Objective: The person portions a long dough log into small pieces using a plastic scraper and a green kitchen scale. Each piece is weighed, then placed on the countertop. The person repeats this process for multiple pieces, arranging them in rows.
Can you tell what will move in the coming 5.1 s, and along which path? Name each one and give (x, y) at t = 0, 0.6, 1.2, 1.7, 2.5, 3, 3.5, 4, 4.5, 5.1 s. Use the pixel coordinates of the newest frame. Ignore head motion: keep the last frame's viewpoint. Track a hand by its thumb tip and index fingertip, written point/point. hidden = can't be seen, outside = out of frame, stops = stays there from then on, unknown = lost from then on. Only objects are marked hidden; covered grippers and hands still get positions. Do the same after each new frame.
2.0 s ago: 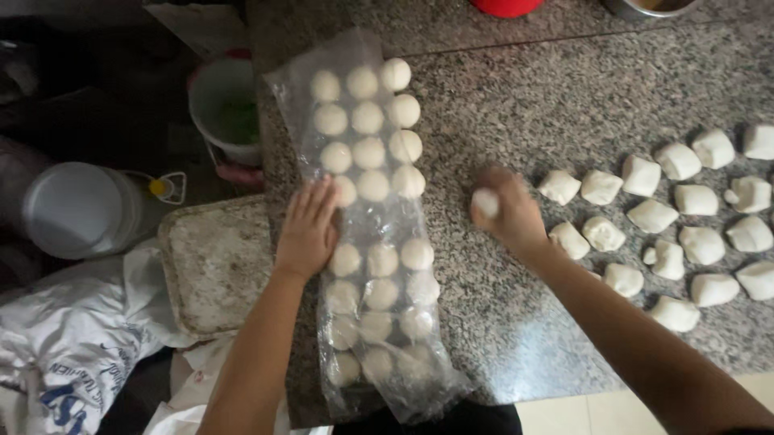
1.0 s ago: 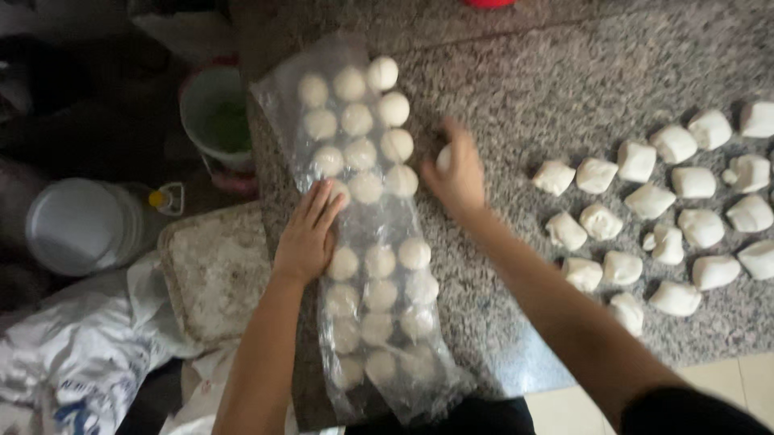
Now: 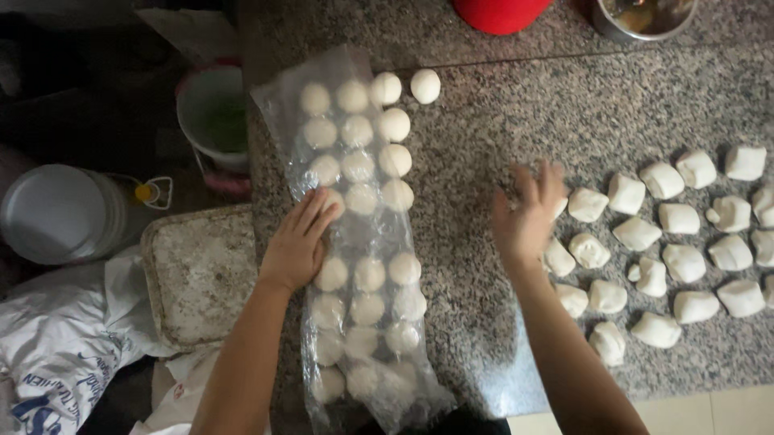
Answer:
white dough piece: (559, 205) (488, 243) (477, 205) (468, 196) (483, 191) (453, 183) (483, 72) (456, 96) stops
white dough piece: (559, 257) (559, 257) (559, 257) (559, 257) (559, 257) (559, 257) (559, 257) (559, 257) (561, 239) (497, 284)
right hand: (499, 187)/(515, 165) (475, 246)/(480, 224) (453, 200)/(473, 178) (449, 194)/(462, 169) (461, 189)/(471, 170) (432, 189)/(453, 155) (461, 93)/(493, 66) (503, 217)/(516, 197) (523, 255)/(536, 233) (472, 271)/(472, 248)

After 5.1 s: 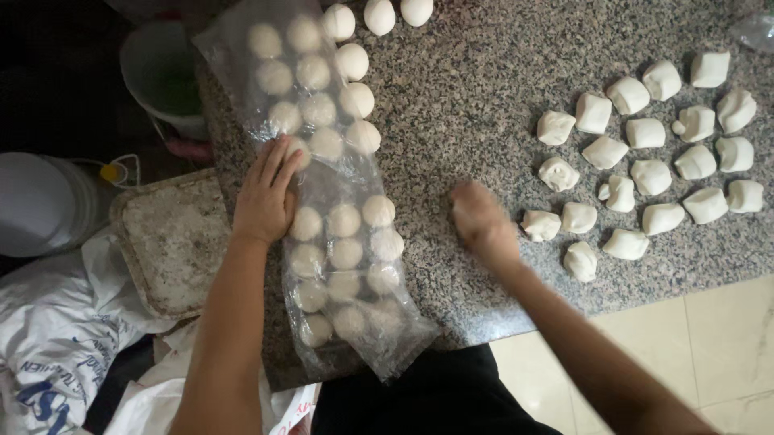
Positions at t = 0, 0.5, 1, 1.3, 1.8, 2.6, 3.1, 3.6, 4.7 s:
white dough piece: (472, 211) (466, 161) (462, 124) (444, 158) (447, 104) outside outside stops
white dough piece: (541, 225) (541, 225) (541, 225) (541, 225) (541, 225) (539, 213) (538, 205) (491, 209) (459, 214)
left hand: (286, 189)/(300, 151) (288, 192)/(297, 154) (289, 187)/(298, 152) (282, 186)/(296, 147) (282, 182)/(294, 142) (284, 187)/(292, 148) (277, 195)/(286, 158) (247, 211)/(254, 175) (264, 203)/(269, 165)
right hand: (456, 204)/(455, 180) (456, 161)/(463, 136) (449, 133)/(456, 113) (432, 163)/(439, 139) (427, 132)/(440, 96) (439, 6)/outside (508, 197)/(512, 176) (477, 225)/(494, 191) (446, 215)/(441, 182)

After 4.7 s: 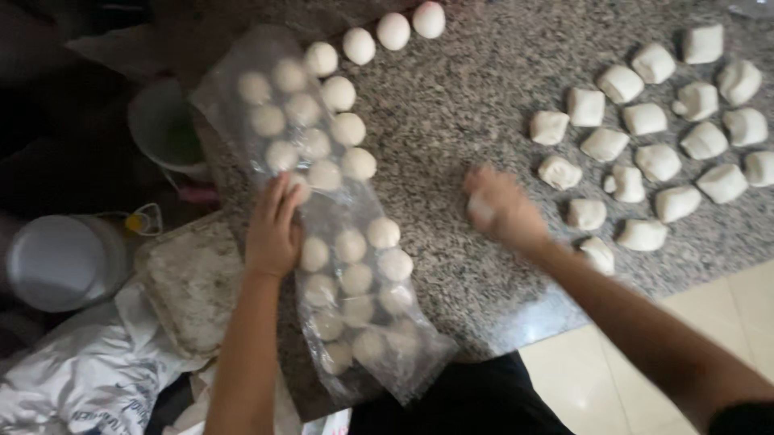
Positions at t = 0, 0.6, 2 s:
white dough piece: (483, 208) (460, 112) (414, 54)
left hand: (296, 221)/(297, 184) (316, 219)/(315, 184) (312, 208)/(319, 168)
right hand: (471, 210)/(461, 179) (444, 128)/(446, 97) (406, 86)/(436, 40)

